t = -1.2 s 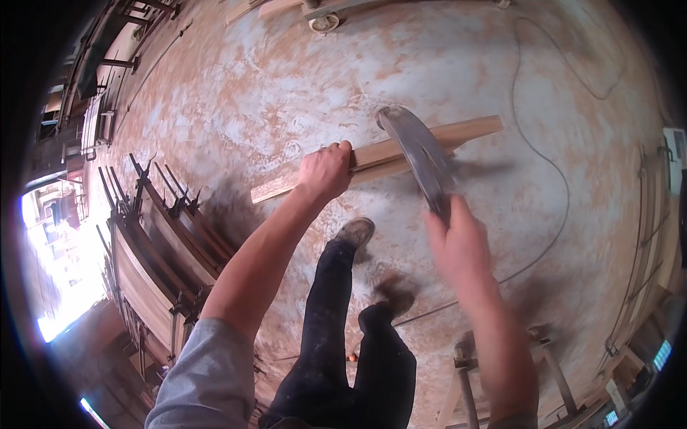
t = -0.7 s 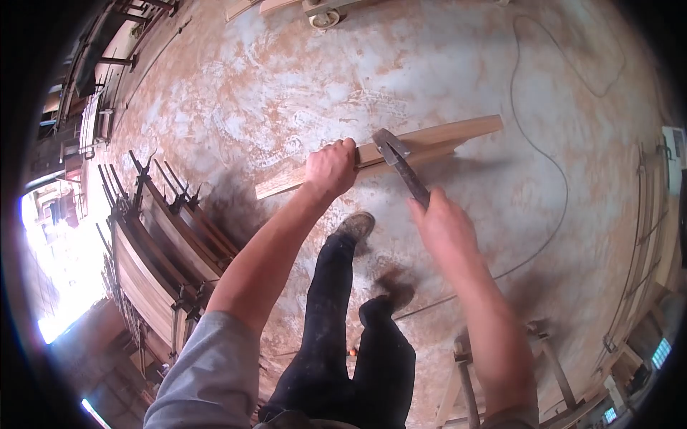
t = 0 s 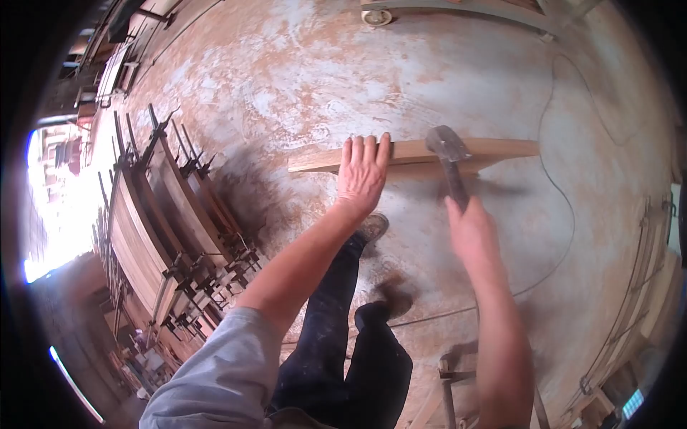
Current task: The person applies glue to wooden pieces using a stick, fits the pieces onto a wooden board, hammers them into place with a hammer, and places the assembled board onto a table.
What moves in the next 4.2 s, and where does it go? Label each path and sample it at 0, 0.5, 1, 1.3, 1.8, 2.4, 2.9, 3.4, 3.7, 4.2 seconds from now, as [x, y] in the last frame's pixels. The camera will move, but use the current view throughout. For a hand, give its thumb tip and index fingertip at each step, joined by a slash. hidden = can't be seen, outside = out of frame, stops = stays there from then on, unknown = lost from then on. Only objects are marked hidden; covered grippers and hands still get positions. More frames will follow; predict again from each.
claw hammer: [454, 180] [466, 168] [449, 173] [458, 160] [457, 175] [454, 182] [475, 354] [541, 366] [630, 275] hidden
wooden board with side rails: [413, 163] [409, 154] [411, 154] [414, 156] [415, 157] [429, 164] [430, 143] hidden hidden hidden
left hand: [385, 169]/[385, 131] [379, 143]/[380, 127] [379, 145]/[381, 129] [379, 148]/[382, 130] [383, 156]/[385, 136] [388, 165]/[389, 139] [392, 137]/[392, 134] unknown
right hand: [450, 200]/[464, 211] [453, 183]/[455, 195] [444, 179]/[458, 196] [448, 180]/[458, 199] [454, 192]/[465, 208] [454, 206]/[463, 222] [465, 387]/[461, 390] [526, 380]/[505, 398] [631, 268]/[608, 304] unknown

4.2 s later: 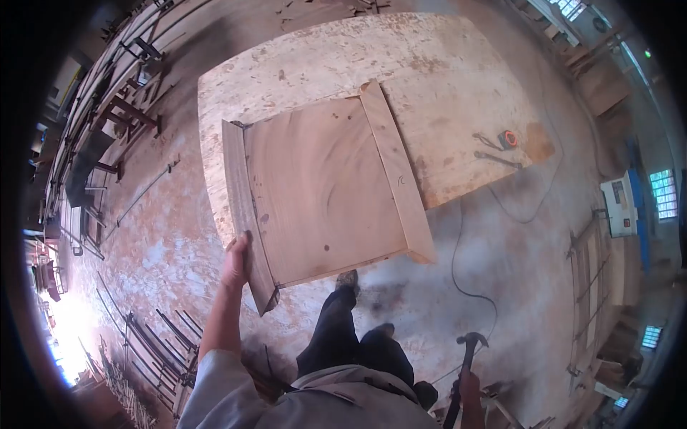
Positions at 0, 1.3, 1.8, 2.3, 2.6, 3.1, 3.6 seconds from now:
claw hammer: [464, 372] [456, 200] [456, 200] hidden hidden hidden hidden
wooden board with side rails: [322, 193] [337, 197] hidden hidden hidden hidden hidden
left hand: [247, 236]/[256, 233] [317, 368]/[316, 364] outside/[407, 422] outside outside outside outside
right hand: [466, 367]/[460, 379] [383, 420]/[379, 414] outside outside outside outside outside

